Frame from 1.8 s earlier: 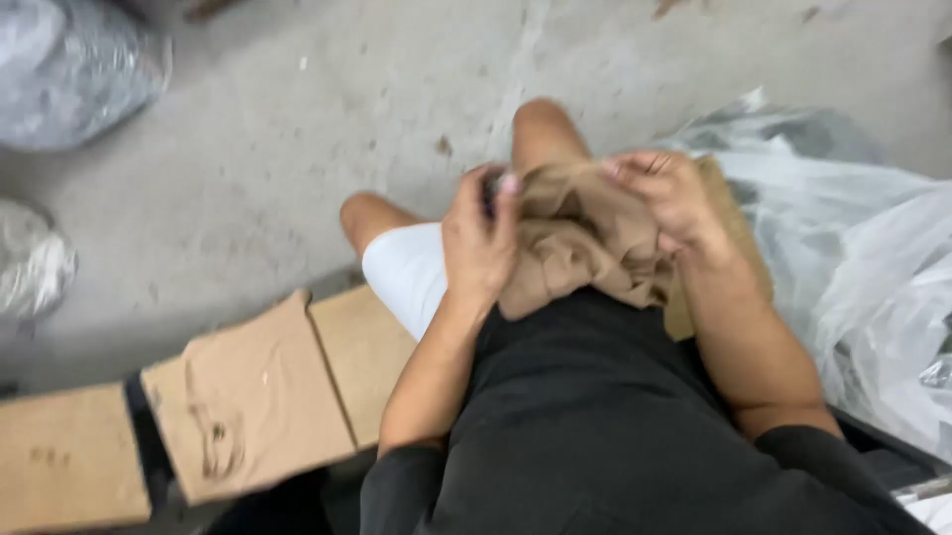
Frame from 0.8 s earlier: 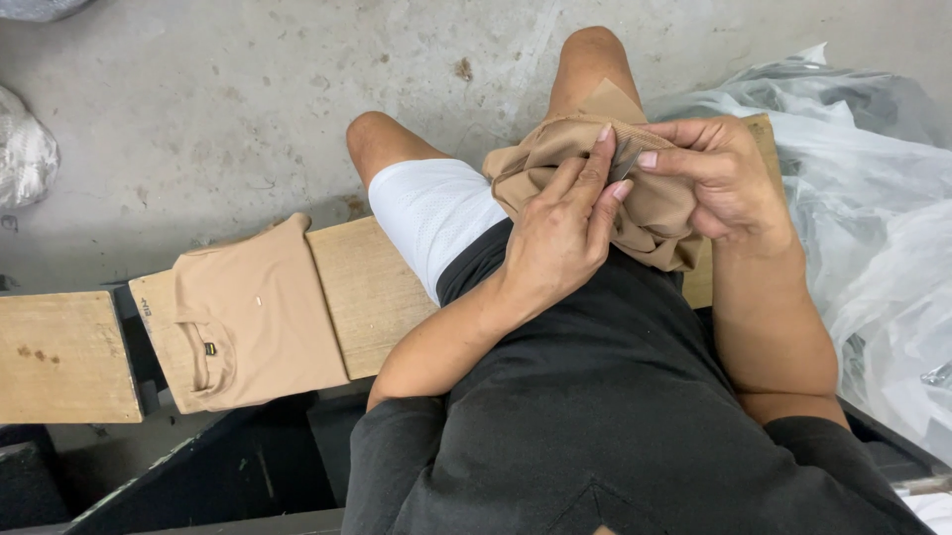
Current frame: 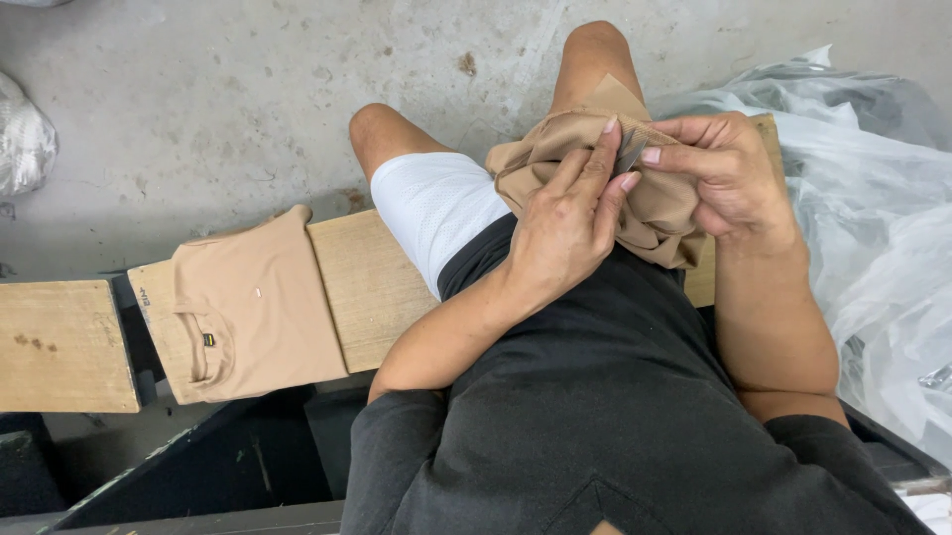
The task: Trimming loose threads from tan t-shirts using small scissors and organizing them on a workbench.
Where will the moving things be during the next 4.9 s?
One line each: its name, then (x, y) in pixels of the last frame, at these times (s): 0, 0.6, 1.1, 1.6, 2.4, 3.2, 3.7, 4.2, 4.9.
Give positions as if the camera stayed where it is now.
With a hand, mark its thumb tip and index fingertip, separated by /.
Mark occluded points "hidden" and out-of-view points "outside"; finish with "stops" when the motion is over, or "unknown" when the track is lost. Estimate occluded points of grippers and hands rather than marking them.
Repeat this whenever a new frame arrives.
tan t-shirt: (613, 181) (614, 182) (623, 191) (603, 202) (597, 216) (574, 219) (591, 220) (596, 198) (593, 194)
blue-handled thread snips: (625, 160) (626, 160) (598, 152) (574, 150) (600, 136) (470, 181) (522, 175) (497, 108) (477, 90)
left hand: (630, 183)/(612, 121) (630, 177)/(617, 116) (603, 170)/(596, 113) (591, 156)/(585, 108) (593, 137)/(579, 137) (495, 157)/(507, 176) (535, 164)/(542, 180) (528, 75)/(549, 95) (520, 71)/(527, 93)
right hand: (642, 156)/(630, 129) (633, 156)/(626, 131) (631, 146)/(630, 130) (623, 136)/(630, 140) (634, 126)/(639, 131) (612, 183)/(627, 180) (625, 163)/(637, 139) (621, 159)/(636, 147) (626, 152)/(656, 167)

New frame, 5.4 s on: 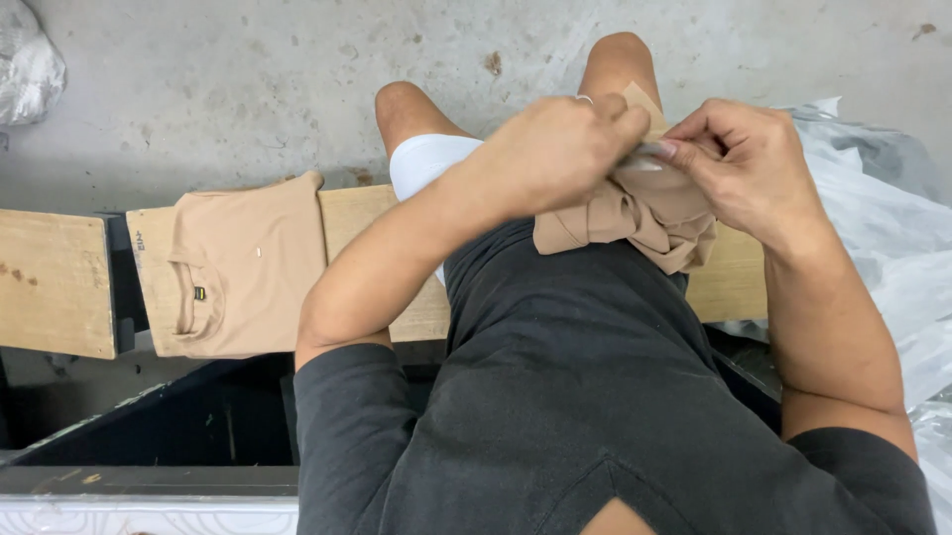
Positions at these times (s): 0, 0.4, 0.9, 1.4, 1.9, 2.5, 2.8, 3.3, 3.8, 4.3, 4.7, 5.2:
tan t-shirt: (632, 208) (624, 199) (612, 205) (628, 211) (626, 215) (630, 218) (636, 207) (638, 205) (632, 206) (624, 202) (631, 203) (637, 216)
blue-handled thread snips: (643, 155) (637, 92) (624, 131) (647, 156) (643, 148) (638, 159) (615, 164) (584, 158) (583, 95) (537, 91) (578, 63) (628, 140)
left hand: (600, 149)/(614, 141) (614, 107)/(611, 106) (637, 139)/(613, 135) (596, 129)/(609, 136) (594, 135)/(613, 130) (605, 121)/(613, 132) (586, 133)/(589, 143) (605, 161)/(587, 178) (596, 43)/(617, 72) (565, 44)/(578, 72) (622, 31)/(650, 40) (605, 141)/(622, 116)
right hand: (652, 145)/(668, 149) (651, 149)/(641, 112) (648, 142)/(660, 143) (672, 151)/(690, 145) (673, 140)/(658, 130) (691, 136)/(692, 140) (681, 150)/(693, 148) (708, 110)/(702, 111) (660, 111)/(659, 128) (664, 141)/(682, 148) (646, 141)/(653, 158) (653, 146)/(662, 146)

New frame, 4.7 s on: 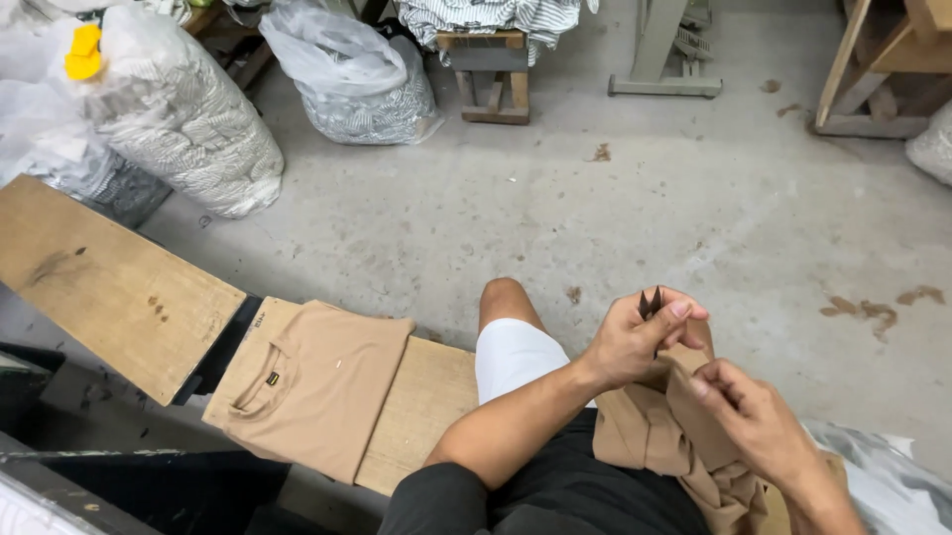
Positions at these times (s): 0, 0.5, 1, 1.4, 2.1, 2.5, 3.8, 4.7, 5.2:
tan t-shirt: (677, 428) (681, 446) (684, 438) (686, 437) (685, 416) (683, 416) (702, 431) (652, 395) (683, 393)
blue-handled thread snips: (652, 312) (680, 378) (656, 408) (651, 401) hidden hidden hidden hidden hidden
left hand: (685, 303)/(704, 315) (662, 373)/(677, 359) (637, 392)/(647, 386) (633, 387)/(639, 389) (582, 217)/(607, 209) (585, 232)/(578, 240) (640, 404)/(635, 394) (653, 378)/(652, 337) (660, 332)/(662, 308)
right hand: (695, 385)/(700, 401) (701, 391)/(708, 394) (716, 402)/(740, 415) (733, 404)/(749, 417) (740, 345)/(747, 346) (745, 350)/(749, 355) (779, 394)/(771, 399) (665, 370)/(657, 363) (721, 363)/(712, 362)

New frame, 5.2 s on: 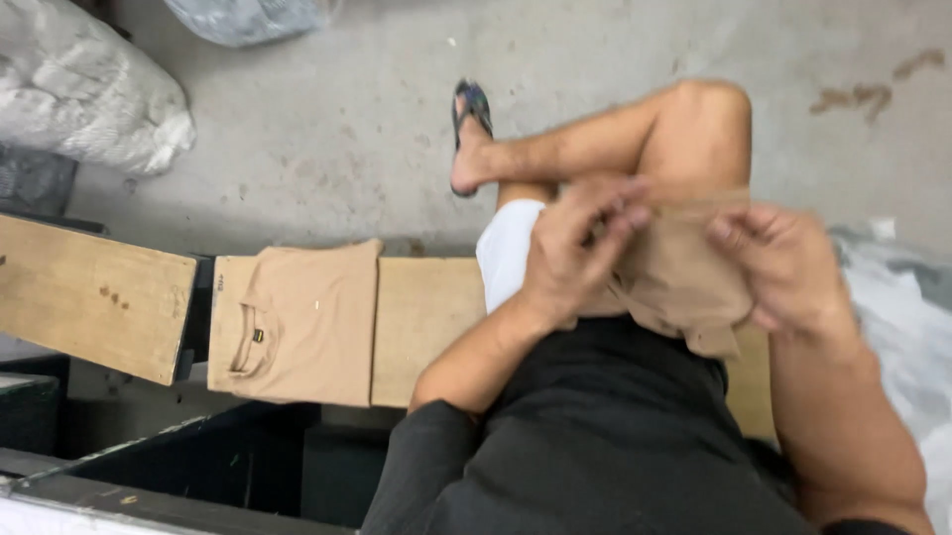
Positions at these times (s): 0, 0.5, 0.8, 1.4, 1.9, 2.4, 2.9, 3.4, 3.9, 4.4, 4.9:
tan t-shirt: (672, 275) (681, 269) (673, 270) (675, 277) (667, 277) (641, 285) (629, 294) (631, 289) (697, 294) (638, 283) (673, 297)
left hand: (638, 216)/(637, 185) (653, 230)/(649, 208) (649, 235)/(642, 208) (658, 229)/(663, 207) (658, 203)/(642, 217) (606, 225)/(606, 247) (587, 239)/(589, 269) (560, 265)/(558, 254) (729, 200)/(702, 212) (695, 203)/(655, 204) (691, 209)/(663, 234)
right hand: (714, 226)/(704, 226) (712, 216)/(695, 206) (700, 248)/(689, 212) (695, 250)/(697, 187) (685, 246)/(695, 175) (630, 247)/(621, 231) (616, 234)/(597, 227) (633, 261)/(636, 247) (715, 128)/(709, 85) (687, 195)/(685, 201) (744, 255)/(722, 262)

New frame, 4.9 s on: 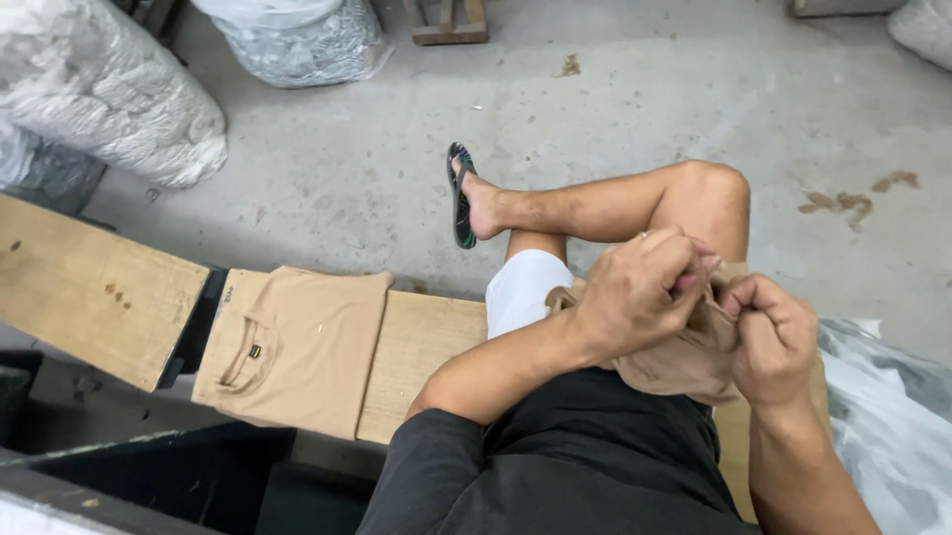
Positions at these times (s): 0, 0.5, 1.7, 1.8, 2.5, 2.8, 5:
tan t-shirt: (681, 349) (647, 330) (625, 321) (631, 321) (642, 308) (643, 300) (627, 313)
blue-handled thread snips: hidden (556, 264) (586, 246) (592, 233) (608, 216) (584, 211) hidden
left hand: (704, 268)/(678, 287) (577, 214)/(547, 233) (567, 180)/(596, 190) (579, 166)/(599, 178) (604, 150)/(622, 166) (578, 147)/(598, 162) (495, 189)/(513, 176)
right hand: (746, 319)/(726, 323) (682, 306)/(687, 307) (659, 292)/(664, 266) (670, 302)/(685, 272) (670, 236)/(674, 239) (688, 238)/(693, 224) (600, 406)/(580, 400)

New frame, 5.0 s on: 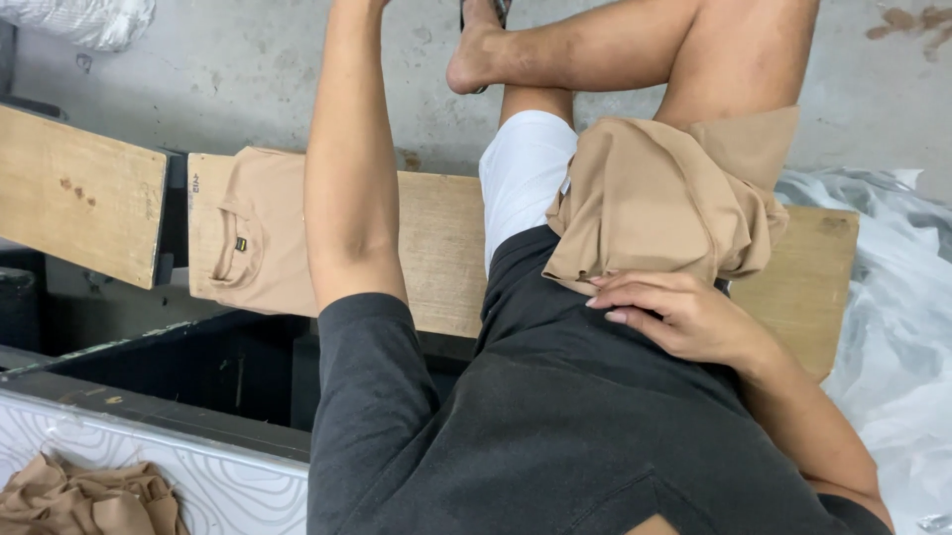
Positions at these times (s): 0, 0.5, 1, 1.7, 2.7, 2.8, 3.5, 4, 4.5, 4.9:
tan t-shirt: (662, 201) (662, 201) (646, 209) (756, 400) (730, 205) (727, 209) (720, 206) (723, 207) (718, 210) (707, 206)
right hand: (614, 309)/(592, 303) (711, 224)/(713, 211) (690, 202)/(711, 190) (876, 324)/(899, 314) (764, 152)/(738, 140) (760, 157)/(731, 146) (739, 195)/(723, 157) (735, 195)/(723, 162) (732, 197)/(721, 163) (725, 192)/(711, 161)

